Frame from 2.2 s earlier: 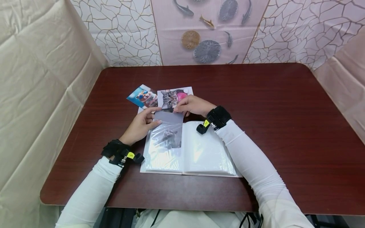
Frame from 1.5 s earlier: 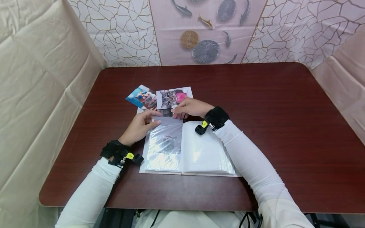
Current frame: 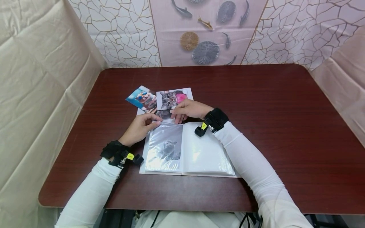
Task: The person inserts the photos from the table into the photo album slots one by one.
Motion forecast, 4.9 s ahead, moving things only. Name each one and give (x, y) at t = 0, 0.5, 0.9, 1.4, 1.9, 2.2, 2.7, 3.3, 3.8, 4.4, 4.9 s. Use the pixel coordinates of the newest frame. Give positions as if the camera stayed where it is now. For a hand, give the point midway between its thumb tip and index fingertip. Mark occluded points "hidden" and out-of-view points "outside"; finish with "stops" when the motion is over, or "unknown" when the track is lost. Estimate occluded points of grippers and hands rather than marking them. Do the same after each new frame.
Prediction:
photo of tabby cat with pink heart: (175, 99) (175, 99) (175, 99) (175, 99) (176, 99) (175, 99) (175, 98) (177, 92) (182, 94) (186, 99) (188, 99)
left hand: (165, 121) (165, 121) (164, 117) (166, 104) (166, 97) (166, 98) (165, 97) (166, 96) (172, 97) (176, 99) (177, 101)
right hand: (176, 116) (175, 111) (185, 121) (200, 126) (207, 127) (208, 127) (210, 126) stops

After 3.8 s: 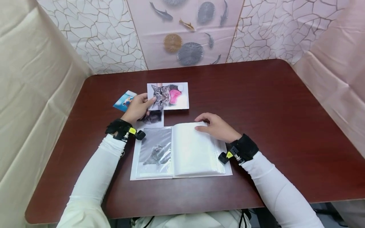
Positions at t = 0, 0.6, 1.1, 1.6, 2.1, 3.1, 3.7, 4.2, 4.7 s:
photo of tabby cat with pink heart: (168, 96) (173, 101) (175, 101) (170, 99) (172, 99) (160, 101) (165, 101) (172, 100) (174, 100)
left hand: (159, 99) (162, 101) (163, 103) (158, 101) (160, 100) (155, 94) (156, 95) (163, 93) (166, 93)
right hand: (199, 125) (198, 126) (199, 127) (194, 127) (194, 124) (195, 123) (195, 123) (194, 122) (196, 116)

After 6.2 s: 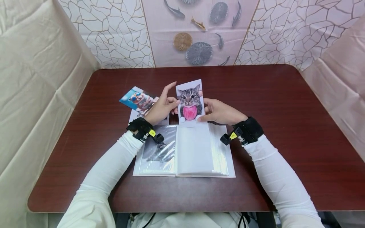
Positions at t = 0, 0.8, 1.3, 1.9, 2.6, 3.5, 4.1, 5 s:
photo of tabby cat with pink heart: (190, 104) (191, 108) (191, 109) (191, 114) (191, 116) (192, 124) (192, 127) (192, 131)
left hand: (182, 92) (183, 96) (186, 99) (186, 101) (186, 102) (187, 107) (187, 109) (188, 111)

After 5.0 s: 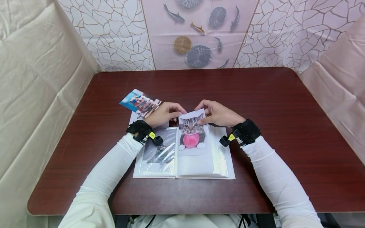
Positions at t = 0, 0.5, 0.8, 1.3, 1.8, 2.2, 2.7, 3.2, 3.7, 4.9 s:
photo of tabby cat with pink heart: (192, 132) (192, 134) (192, 136) (193, 140) (193, 143) (194, 147) (194, 148) (193, 146) (185, 144) hidden
white photo album sleeve page: (197, 150) (197, 150) (197, 150) (197, 150) (197, 150) (197, 149) (197, 149) (194, 147) (185, 144) (173, 144)
right hand: (201, 117) (201, 119) (200, 120) (200, 121) (200, 122) (200, 123) (200, 123) (197, 118) (193, 113) (192, 123)

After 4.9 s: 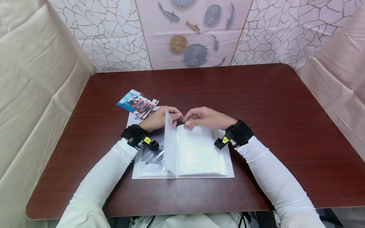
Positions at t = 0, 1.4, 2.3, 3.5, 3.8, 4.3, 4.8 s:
photo of hamster in sunglasses: (137, 104) (137, 104) (137, 104) (136, 102) (136, 101) (149, 94) (154, 91)
white photo album sleeve page: (171, 144) (156, 151) stops
left hand: (185, 117) (157, 123) (157, 125) stops
right hand: (190, 123) (188, 123) (165, 107) (155, 103) (153, 101) (162, 86) (174, 89)

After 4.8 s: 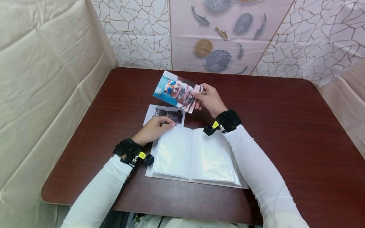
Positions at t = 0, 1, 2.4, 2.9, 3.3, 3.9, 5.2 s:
photo of hamster in sunglasses: (178, 92) (181, 99) (177, 102) (178, 99) (176, 101) (176, 103) (179, 105)
left hand: (179, 125) (178, 126) (176, 123) (177, 123) (176, 122) (176, 120) (177, 115)
right hand: (197, 92) (196, 106) (193, 110) (194, 108) (192, 111) (189, 109) (194, 117)

